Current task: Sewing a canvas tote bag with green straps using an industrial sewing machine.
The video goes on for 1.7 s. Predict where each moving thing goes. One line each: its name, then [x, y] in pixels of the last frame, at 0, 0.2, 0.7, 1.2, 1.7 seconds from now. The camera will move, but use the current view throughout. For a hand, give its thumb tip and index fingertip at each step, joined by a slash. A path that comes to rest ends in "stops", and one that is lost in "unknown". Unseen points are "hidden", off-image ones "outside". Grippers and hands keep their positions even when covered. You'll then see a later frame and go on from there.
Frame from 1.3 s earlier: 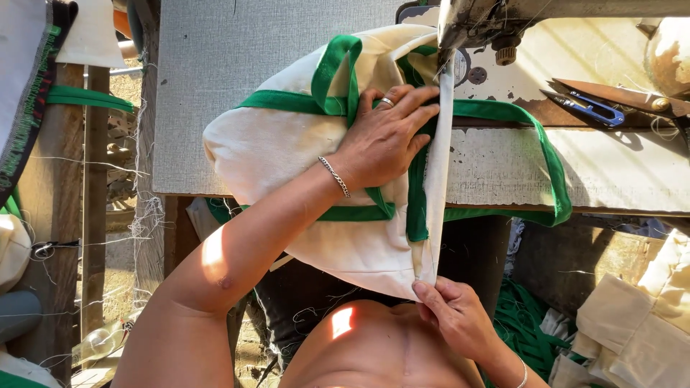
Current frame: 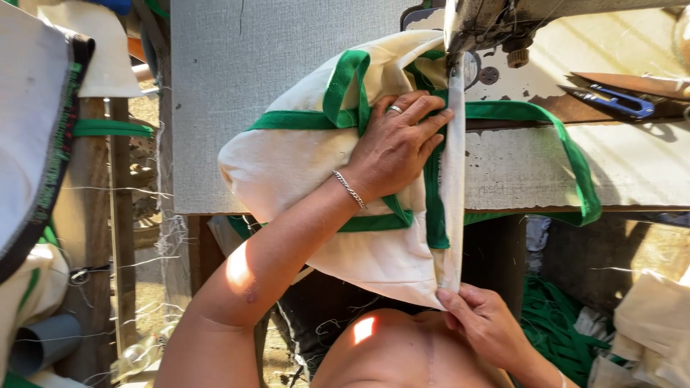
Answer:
white canvas tote bag with green straps: [354, 164] [354, 162] [358, 156] [363, 146] [368, 141]
left hand: [441, 136]/[452, 113] [440, 137]/[452, 112] [440, 128]/[452, 107] [440, 118]/[455, 98] [442, 110]/[457, 91]
right hand: [442, 291]/[452, 325] [444, 292]/[453, 327] [447, 286]/[457, 320] [453, 271]/[461, 306] [459, 264]/[466, 298]

